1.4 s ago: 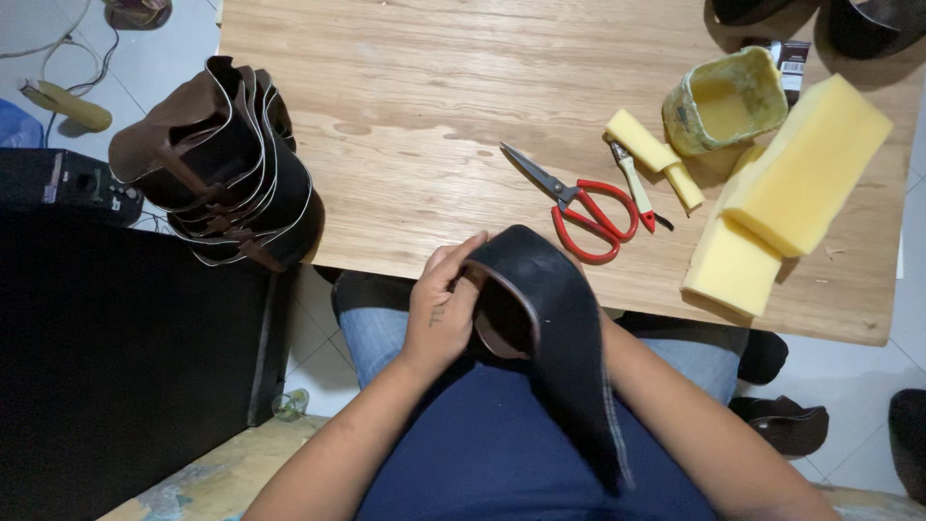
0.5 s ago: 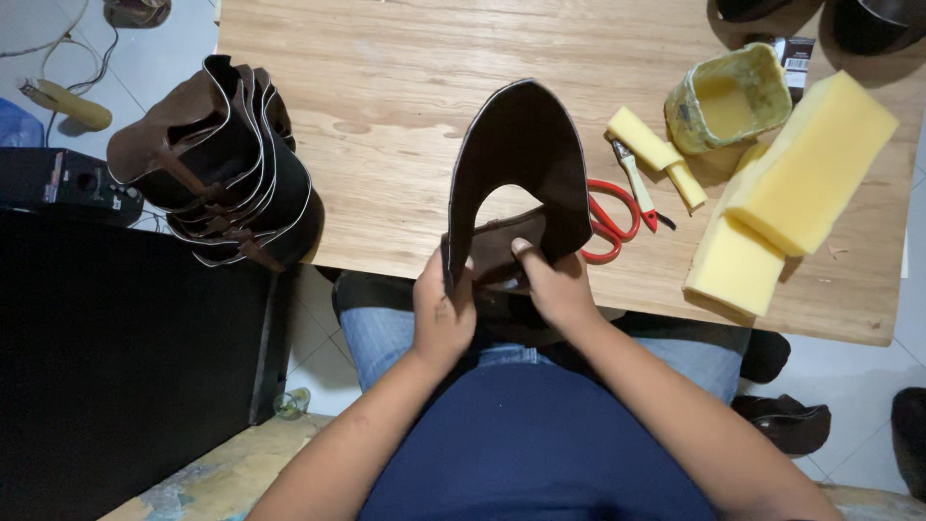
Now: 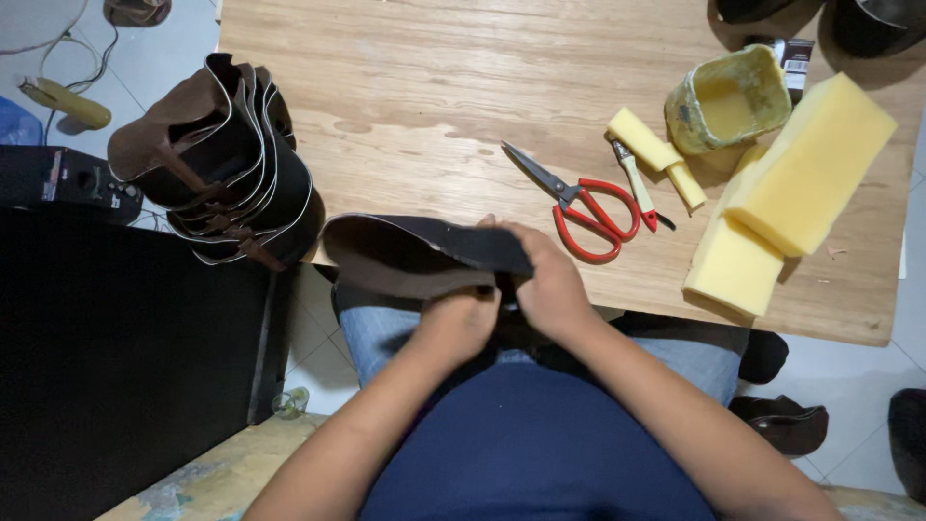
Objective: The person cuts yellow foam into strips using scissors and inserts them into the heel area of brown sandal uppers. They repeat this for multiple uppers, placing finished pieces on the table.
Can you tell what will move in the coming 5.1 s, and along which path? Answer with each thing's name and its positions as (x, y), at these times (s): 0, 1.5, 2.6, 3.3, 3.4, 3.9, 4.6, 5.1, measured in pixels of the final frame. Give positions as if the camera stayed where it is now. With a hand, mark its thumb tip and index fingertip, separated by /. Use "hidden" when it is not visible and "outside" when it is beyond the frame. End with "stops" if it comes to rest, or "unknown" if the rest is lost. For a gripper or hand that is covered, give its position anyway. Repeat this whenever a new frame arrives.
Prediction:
brown and black sandal upper: (427, 256) (460, 207) (507, 152) outside stops
left hand: (502, 274)/(498, 221) (428, 258)/(467, 226) (437, 194)/(476, 212) (490, 197)/(478, 148) (489, 199)/(478, 151) (488, 197)/(476, 153) (488, 199)/(474, 154) (481, 205)/(471, 159)
right hand: (514, 261)/(502, 220) (561, 260)/(508, 249) (518, 258)/(520, 242) (511, 133)/(531, 98) (506, 141)/(528, 92) (510, 132)/(527, 98) (511, 137)/(527, 99) (509, 147)/(525, 111)

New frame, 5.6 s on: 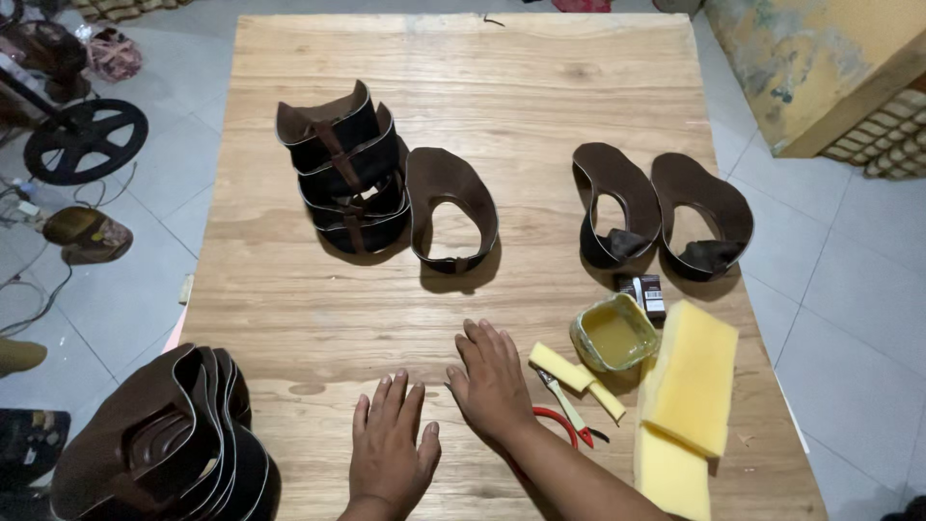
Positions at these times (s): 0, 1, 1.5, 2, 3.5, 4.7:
brown and black sandal upper: (618, 205) (618, 205) (615, 202) (394, 412) (331, 384) (327, 383)
red-handled scissors: (554, 424) (554, 424) (554, 424) (554, 424) (753, 417) (556, 451)
yellow foam block: (690, 376) (690, 376) (690, 376) (690, 376) (691, 367) (392, 417)
left hand: (433, 426)/(419, 382) (436, 422)/(419, 383) (437, 416)/(420, 377) (443, 450)/(420, 412) (336, 461)/(302, 449) (423, 411)/(438, 404)
right hand: (451, 372)/(460, 339) (458, 355)/(460, 341) (597, 243)/(601, 231) (461, 488)/(452, 458) (706, 429)/(739, 446) (544, 456)/(535, 442)

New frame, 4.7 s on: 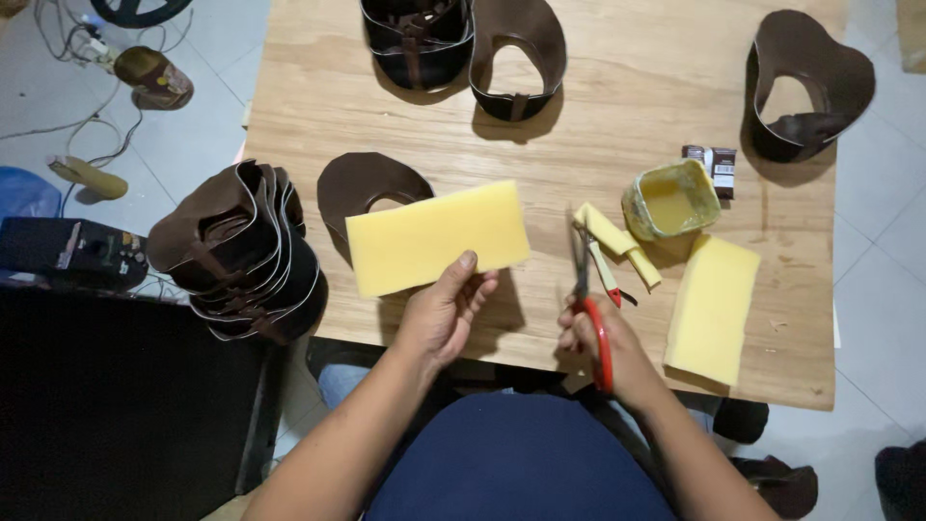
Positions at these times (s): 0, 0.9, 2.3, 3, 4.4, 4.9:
red-handled scissors: (589, 301) (538, 319) (542, 317) (545, 314) (532, 321) (541, 315)
yellow foam block: (437, 237) (444, 245) (477, 267) (468, 260) (474, 258) (490, 269)
left hand: (464, 253)/(477, 252) (458, 259)/(484, 250) (486, 286)/(505, 281) (482, 279)/(497, 270) (485, 276)/(494, 273) (504, 290)/(515, 288)
right hand: (573, 315)/(565, 305) (520, 333)/(524, 311) (523, 329)/(532, 324) (533, 322)/(530, 330) (519, 335)/(525, 335) (525, 325)/(524, 335)

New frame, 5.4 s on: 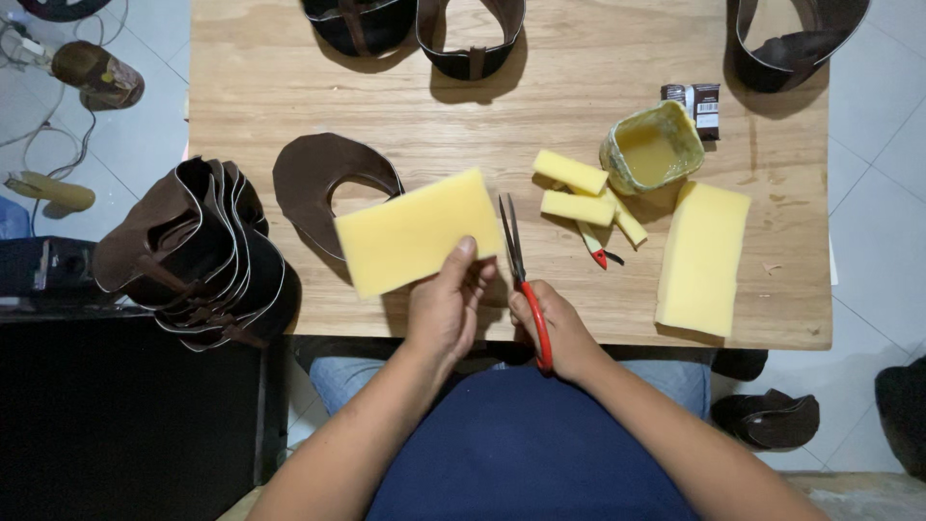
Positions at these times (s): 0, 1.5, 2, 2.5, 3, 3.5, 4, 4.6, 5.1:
red-handled scissors: (524, 285) (520, 293) (528, 282) (515, 300) (515, 292) (515, 290) (524, 287) (511, 301) (514, 292)
yellow foam block: (418, 232) (440, 232) (450, 246) (422, 227) (435, 233) (442, 234) (450, 250) (428, 229) (439, 232)
left hand: (464, 244)/(472, 240) (445, 253)/(451, 244) (459, 263)/(467, 255) (436, 242)/(454, 230) (452, 251)/(466, 240) (455, 251)/(467, 242) (467, 265)/(477, 255) (450, 243)/(456, 234) (463, 245)/(471, 241)
right hand: (510, 296)/(513, 306) (505, 306)/(517, 305) (511, 297)/(524, 311) (497, 315)/(509, 295) (499, 311)/(513, 308) (502, 307)/(517, 305) (507, 301)/(519, 314) (494, 318)/(505, 295) (502, 311)/(515, 318)

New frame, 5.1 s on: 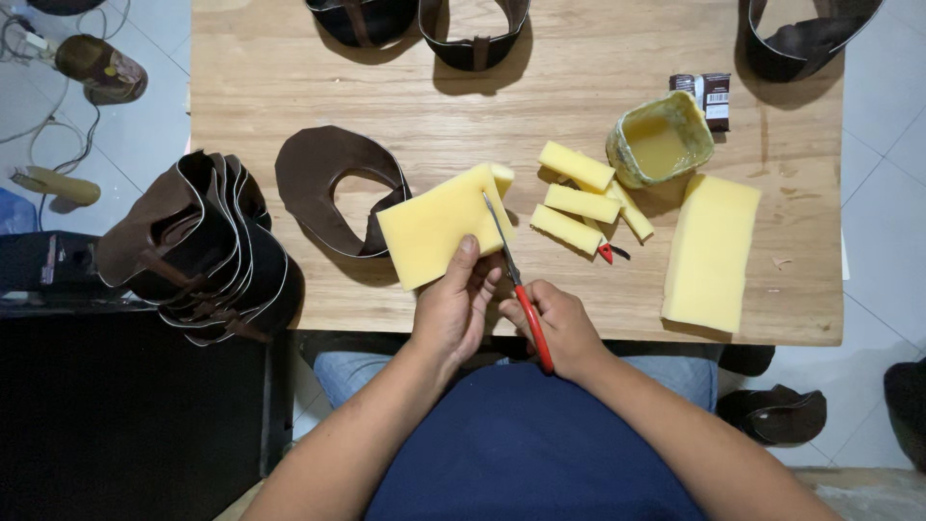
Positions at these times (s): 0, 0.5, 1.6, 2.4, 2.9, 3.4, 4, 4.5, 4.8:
brown and black sandal upper: (342, 191) (342, 191) (342, 191) (342, 191) (342, 191) (342, 191) (344, 210) (387, 285) (400, 306)
red-handled scissors: (518, 287) (521, 283) (591, 271) stops
yellow foam block: (443, 226) (458, 244) (439, 248) (471, 257) (791, 206) (791, 215) stops
yellow foam strip: (577, 165) (577, 165) (577, 165) (577, 165) (577, 165) (566, 155) (570, 198) (527, 236) (506, 248)
left hand: (466, 240)/(475, 235) (482, 259)/(488, 252) (448, 272)/(462, 249) (482, 293)/(487, 264) (459, 289)/(461, 276) (374, 260)/(397, 269) (365, 246)/(350, 219) (436, 280)/(445, 273) (480, 286)/(459, 273)
right hand: (506, 306)/(520, 313) (502, 293)/(506, 286) (540, 292)/(564, 220) (524, 279)/(539, 201) (845, 209)/(879, 210) (577, 162)/(585, 127) (550, 212)/(544, 206) (510, 268)/(517, 232) (497, 271)/(505, 243)

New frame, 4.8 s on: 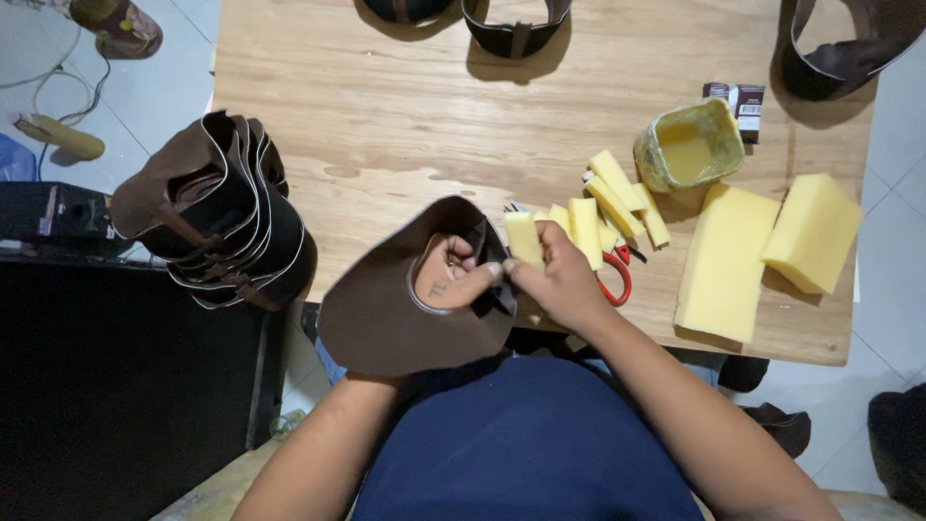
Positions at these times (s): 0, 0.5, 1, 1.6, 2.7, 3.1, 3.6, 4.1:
brown and black sandal upper: (417, 287) (422, 278) (422, 268) (413, 269) (448, 306) (414, 294) (405, 290) (403, 286)
yellow foam strip: (524, 240) (491, 250) (481, 236) (481, 253) (481, 249) (465, 240) (460, 246) (453, 242)
left hand: (494, 275)/(473, 261) (475, 260)/(464, 233) (483, 237)/(474, 219) (467, 242)/(463, 251) (475, 274)/(475, 255) (456, 263)/(460, 257) (454, 263)/(456, 246) (444, 255)/(447, 248)
right hand: (511, 263)/(521, 236) (495, 257)/(504, 246) (477, 248)/(493, 245) (481, 240)/(493, 236) (487, 263)/(500, 247) (464, 243)/(479, 245) (461, 262)/(471, 259) (465, 255)/(465, 248)

